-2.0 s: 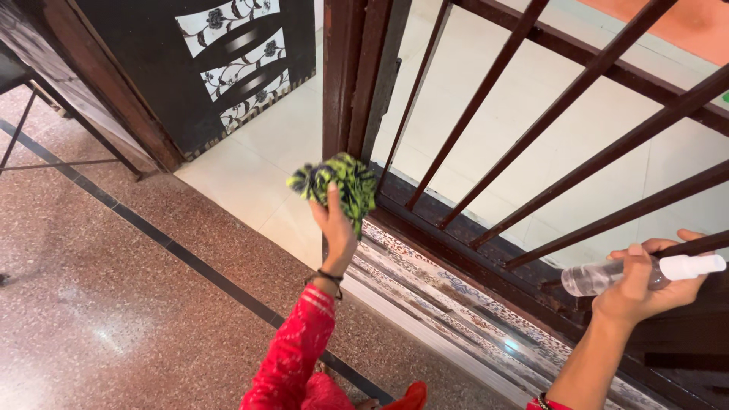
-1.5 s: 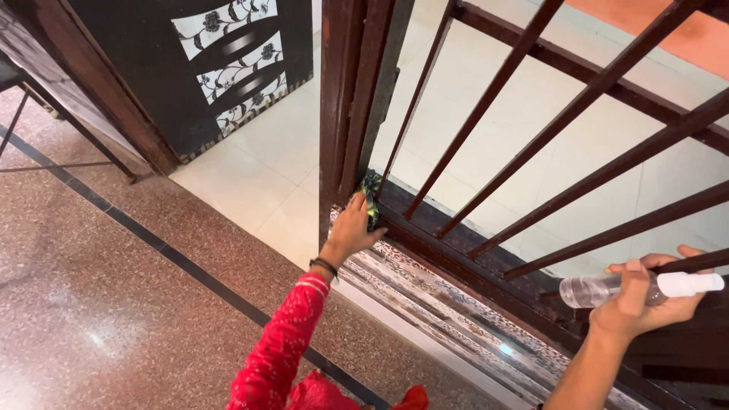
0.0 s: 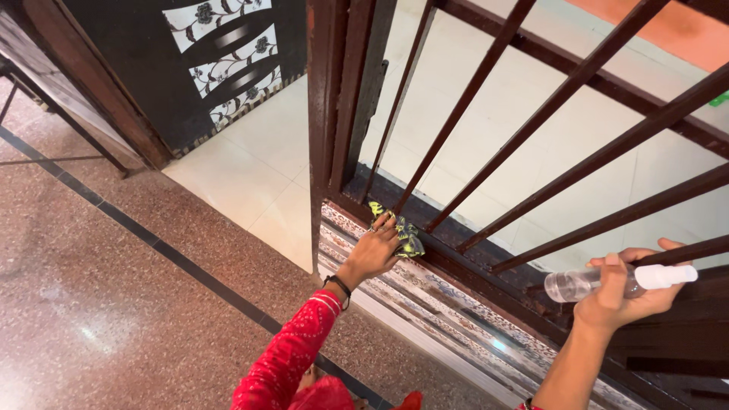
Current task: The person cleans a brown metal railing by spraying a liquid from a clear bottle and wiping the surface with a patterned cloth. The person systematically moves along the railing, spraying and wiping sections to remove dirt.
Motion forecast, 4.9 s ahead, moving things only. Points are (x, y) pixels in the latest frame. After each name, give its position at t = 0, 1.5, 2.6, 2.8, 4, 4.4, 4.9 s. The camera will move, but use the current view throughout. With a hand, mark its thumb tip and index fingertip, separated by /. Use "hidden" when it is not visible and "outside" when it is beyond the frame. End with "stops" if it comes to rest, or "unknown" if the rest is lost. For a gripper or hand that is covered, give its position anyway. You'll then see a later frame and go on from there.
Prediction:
green and black patterned cloth: (399, 230) (502, 285) (385, 202) (386, 196) (440, 170) (419, 184) (407, 196)
left hand: (402, 257)/(394, 237) (520, 334)/(512, 296) (413, 229)/(387, 216) (408, 223)/(389, 217) (442, 156)/(437, 159) (427, 177)/(417, 185) (416, 197)/(409, 197)

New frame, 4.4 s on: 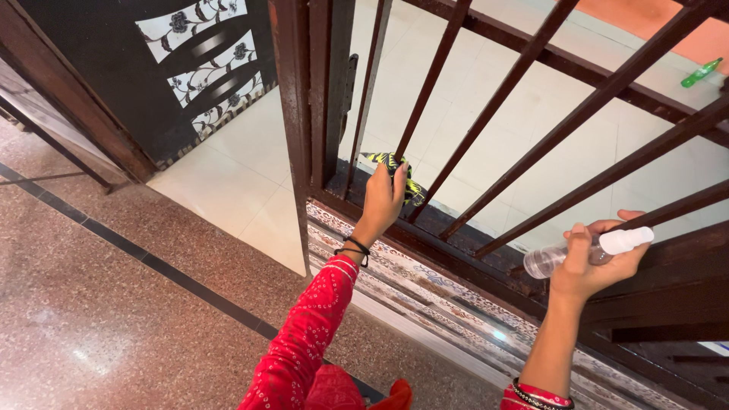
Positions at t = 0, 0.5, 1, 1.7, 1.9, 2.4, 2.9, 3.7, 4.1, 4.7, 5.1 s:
green and black patterned cloth: (399, 174) (389, 187) (366, 196) (495, 128) (478, 150) (443, 196) (411, 215) (540, 161) (497, 186) (454, 226) (434, 230)
left hand: (405, 167)/(396, 176) (397, 188)/(390, 189) (375, 205)/(381, 215) (493, 97)/(491, 121) (472, 122)/(474, 145) (437, 174)/(438, 192) (422, 222)/(415, 232) (550, 141)/(538, 158) (510, 189)/(500, 200) (464, 231)/(454, 234) (439, 258)/(443, 249)

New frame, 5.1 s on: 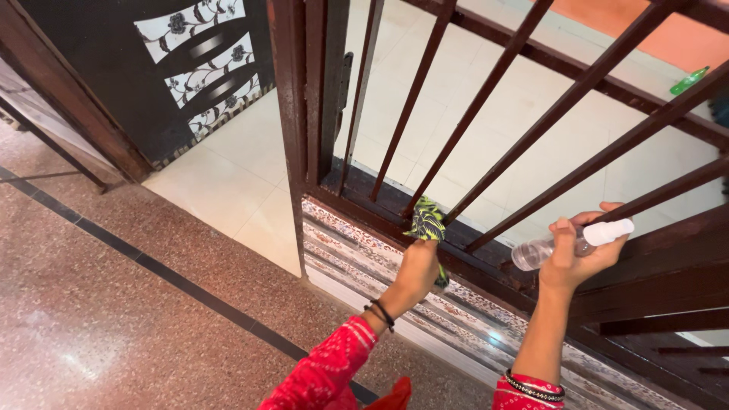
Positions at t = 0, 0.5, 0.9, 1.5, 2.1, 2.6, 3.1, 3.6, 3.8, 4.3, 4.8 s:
green and black patterned cloth: (427, 225) (611, 130) (569, 181) (504, 228) (463, 238) (663, 160) (589, 235) (525, 247) (451, 261) (419, 224) (415, 235)
clear spray bottle with white nozzle: (569, 245) (571, 244) (576, 245) (578, 248) (547, 264) (527, 279) (511, 291) (500, 305) (495, 313) (484, 314) (469, 328)
left hand: (432, 253)/(436, 244) (637, 152)/(612, 171) (590, 175)/(570, 188) (515, 225)/(503, 233) (473, 255)/(465, 267) (695, 192)/(667, 199) (601, 227)/(589, 232) (517, 250)/(519, 253) (422, 246)/(437, 249) (419, 250)/(428, 221) (417, 264)/(426, 231)
right hand: (565, 223)/(599, 208) (572, 220)/(599, 204) (580, 230)/(599, 206) (573, 226)/(607, 204) (543, 242)/(564, 218) (500, 269)/(512, 257) (495, 278)/(511, 267) (496, 278)/(520, 257) (487, 294)/(515, 276) (472, 302)/(517, 287) (459, 314)/(506, 288)

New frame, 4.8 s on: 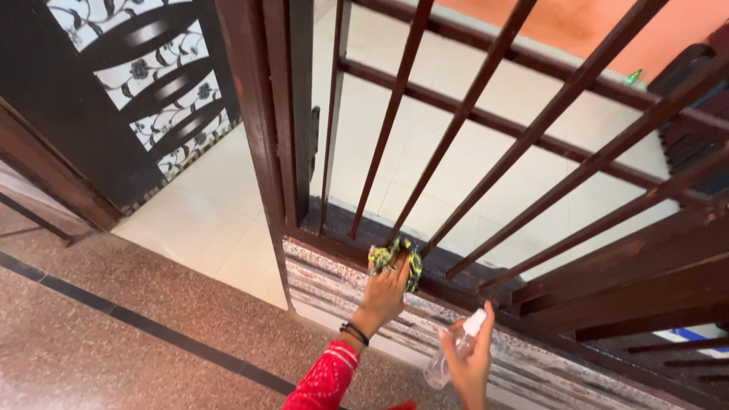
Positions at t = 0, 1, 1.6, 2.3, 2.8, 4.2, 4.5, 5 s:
green and black patterned cloth: (395, 261) (397, 275) (403, 263) (407, 282) (399, 329) (429, 246) (425, 265) (546, 213)
clear spray bottle with white nozzle: (454, 348) (476, 353) (461, 345) (444, 360) (400, 355) (364, 236) (363, 235) (368, 217)
left hand: (400, 289)/(405, 256) (390, 307)/(394, 298) (396, 287)/(400, 279) (396, 304)/(400, 280) (412, 377)/(408, 346) (368, 250)/(363, 221) (368, 247)/(363, 219) (381, 227)/(379, 209)
right hand: (444, 336)/(485, 306) (465, 345)/(485, 329) (447, 338)/(486, 310) (434, 345)/(476, 325) (422, 338)/(423, 313) (434, 250)/(447, 253) (422, 267)/(435, 266) (546, 204)/(562, 210)

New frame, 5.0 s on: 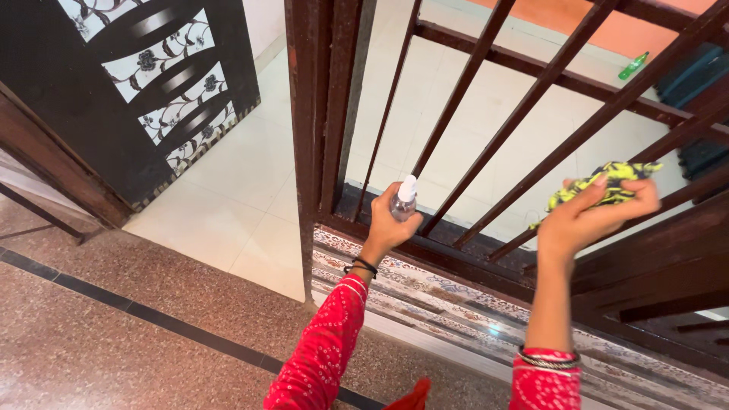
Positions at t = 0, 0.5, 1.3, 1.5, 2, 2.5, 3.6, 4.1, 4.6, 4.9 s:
green and black patterned cloth: (601, 186) (502, 248) (678, 197) (599, 232) (524, 271) (534, 261) (492, 257) (501, 265) (465, 244) (461, 257)
right hand: (602, 177)/(620, 181) (504, 246)/(512, 247) (665, 194)/(691, 194) (589, 227)/(607, 232) (514, 284)/(520, 275) (540, 274)/(540, 259) (500, 268)/(506, 242) (501, 276)/(506, 260) (479, 254)/(479, 233) (477, 268)/(476, 250)

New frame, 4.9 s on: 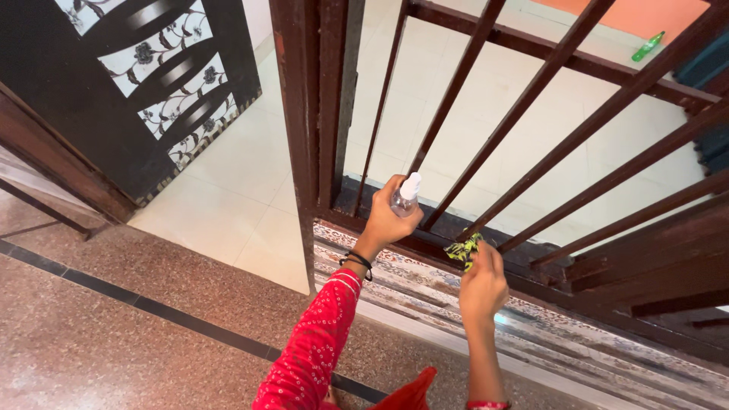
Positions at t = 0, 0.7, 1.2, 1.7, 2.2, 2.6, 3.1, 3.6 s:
green and black patterned cloth: (465, 249) (433, 221) (433, 224) (398, 219) (400, 214) (376, 230) stops
clear spray bottle with white nozzle: (406, 195) (407, 193) (408, 195) (414, 136) (416, 122) stops
left hand: (419, 203)/(413, 183) (417, 210)/(416, 195) (418, 212)/(417, 197) (419, 164)/(418, 121) (438, 142)/(416, 132) stops
right hand: (481, 260)/(480, 242) (444, 224)/(446, 211) (444, 228)/(447, 216) (410, 228)/(414, 213) (407, 219)/(411, 210) (385, 236)/(388, 224) (377, 214)/(380, 202) (383, 236)/(388, 223)

